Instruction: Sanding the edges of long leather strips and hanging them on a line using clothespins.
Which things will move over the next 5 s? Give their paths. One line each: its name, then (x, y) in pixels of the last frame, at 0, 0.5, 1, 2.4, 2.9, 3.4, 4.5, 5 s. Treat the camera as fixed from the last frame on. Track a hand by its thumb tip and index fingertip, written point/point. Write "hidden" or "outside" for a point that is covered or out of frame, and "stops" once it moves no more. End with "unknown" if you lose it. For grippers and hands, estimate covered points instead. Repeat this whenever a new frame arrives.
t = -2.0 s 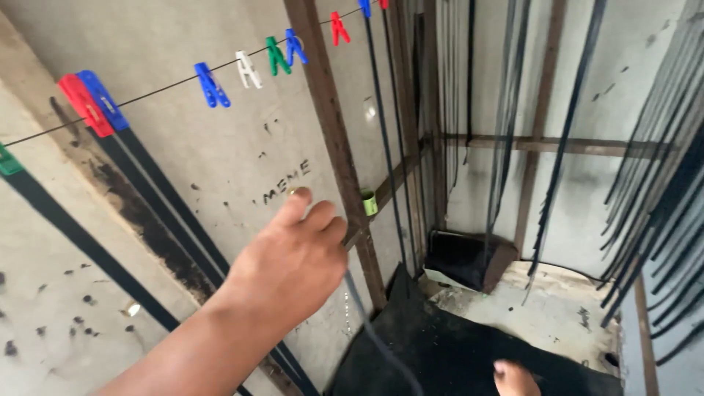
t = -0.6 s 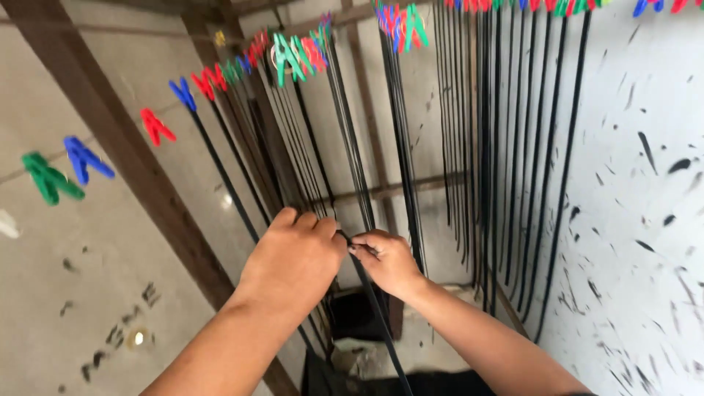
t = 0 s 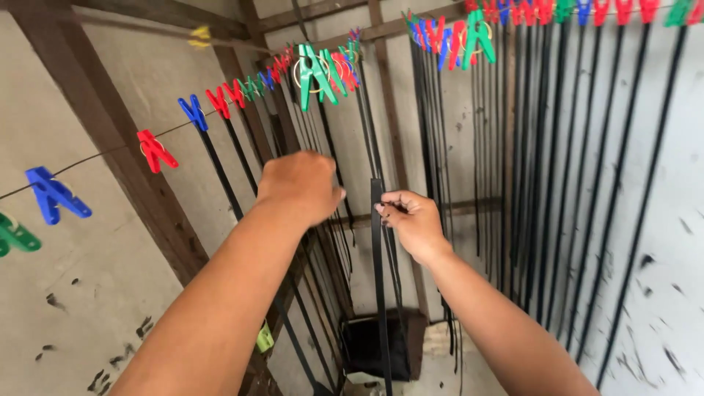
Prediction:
long black leather strip: (381, 291) (375, 232) (375, 213) (376, 189) (377, 184) (385, 175) (374, 168) (363, 178)
left hand: (337, 195)/(325, 182) (349, 104)/(322, 86) (341, 85)/(326, 74) (344, 85)/(341, 73) (328, 75)/(334, 51) (323, 67)/(334, 49) (327, 65)/(341, 30) (337, 55)/(335, 50)
right hand: (382, 208)/(382, 199) (371, 177)/(372, 172) (371, 162)/(370, 157) (363, 122)/(361, 116) (363, 116)/(360, 111) (363, 107)/(361, 98) (363, 111)/(355, 105) (379, 185)/(366, 187)

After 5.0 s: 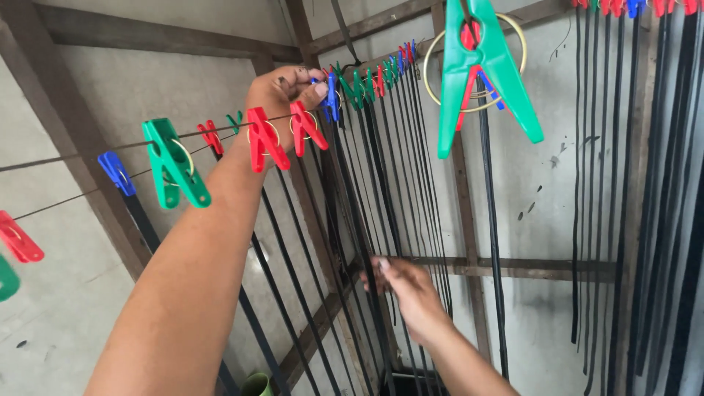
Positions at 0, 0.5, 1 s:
left hand: (325, 87)/(323, 80) (333, 85)/(331, 79) (320, 79)/(319, 63)
right hand: (384, 267)/(369, 264) (410, 327)/(394, 331) (419, 348)/(406, 363)

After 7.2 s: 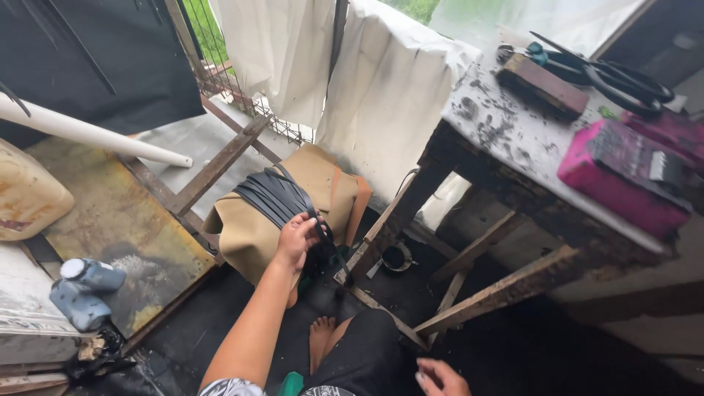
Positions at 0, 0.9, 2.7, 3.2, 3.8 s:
long black leather strip: (329, 242) (338, 314) (507, 257) outside (599, 91)
left hand: (314, 220)/(317, 214) (329, 304)/(338, 289) (582, 38)/(570, 13) outside (390, 309)/(416, 312)

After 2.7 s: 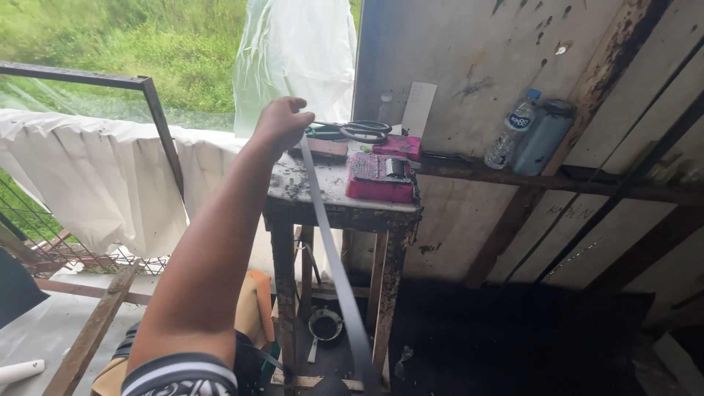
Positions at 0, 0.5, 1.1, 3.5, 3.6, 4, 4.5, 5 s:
long black leather strip: (334, 259) (336, 174) (311, 146) hidden hidden (316, 266) (329, 272) (314, 330)
reddish sanding block: (322, 148) (322, 148) (322, 148) (285, 173) (283, 176) (315, 180) (364, 247) outside
left hand: (317, 118)/(306, 107) (352, 338)/(370, 331) (283, 348)/(307, 340) unknown
right hand: outside (323, 150)/(332, 47) (308, 18)/(319, 16) (264, 159)/(286, 166) (265, 178)/(288, 178) (318, 194)/(321, 178) (369, 263)/(360, 241) outside

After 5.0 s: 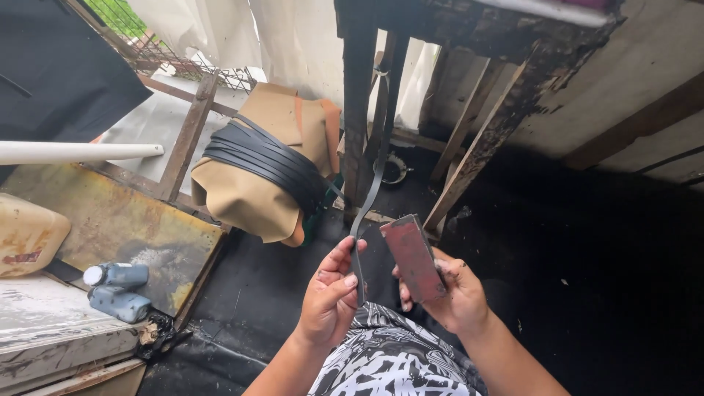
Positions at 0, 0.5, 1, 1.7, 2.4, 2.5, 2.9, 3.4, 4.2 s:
long black leather strip: (380, 171) (371, 175) (392, 166) (409, 165) (401, 160) (397, 164) (413, 169) (388, 153) (362, 152)
reddish sanding block: (412, 259) (389, 258) (343, 299) (373, 237) (333, 309) (359, 228) (349, 247) (320, 296) (340, 210)
left hand: (354, 278)/(349, 240) (344, 269)/(342, 240) (325, 276)/(339, 246) (335, 289)/(345, 256) (334, 291)/(336, 256) (331, 291)/(335, 252) (328, 271)/(336, 254) (316, 279)/(329, 236) (311, 273)/(319, 238)
right hand: (438, 257)/(403, 249) (419, 256)/(385, 249) (366, 298)/(367, 266) (372, 285)/(370, 261) (366, 290)/(357, 272) (373, 266)/(367, 245) (364, 274)/(360, 250) (354, 280)/(343, 260) (351, 232)/(346, 207)

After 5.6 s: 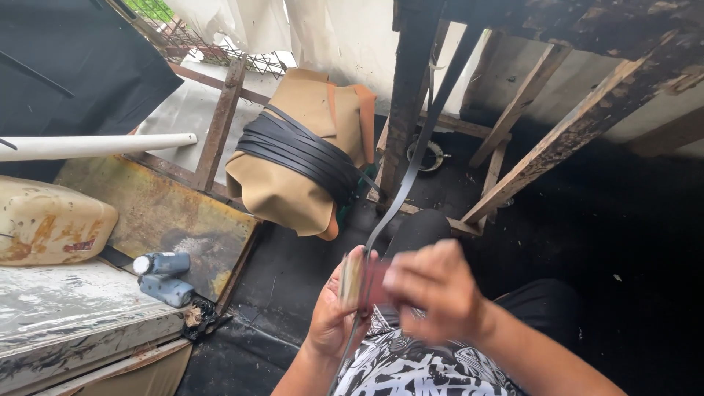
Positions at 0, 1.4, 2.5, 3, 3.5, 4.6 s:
long black leather strip: (412, 171) (403, 178) (402, 185) (394, 189) (400, 196) (413, 192)
reddish sanding block: (372, 283) (389, 252) (390, 250) (411, 237) (378, 322) (389, 310)
left hand: (358, 294)/(363, 251) (364, 303)/(371, 259) (361, 304)/(371, 255) (369, 289)/(373, 257) (369, 292)/(373, 255) (364, 296)/(382, 250)
right hand: (400, 298)/(391, 276) (410, 294)/(401, 273) (410, 291)/(403, 271) (419, 268)/(420, 242) (415, 306)/(408, 285) (428, 302)/(421, 284)

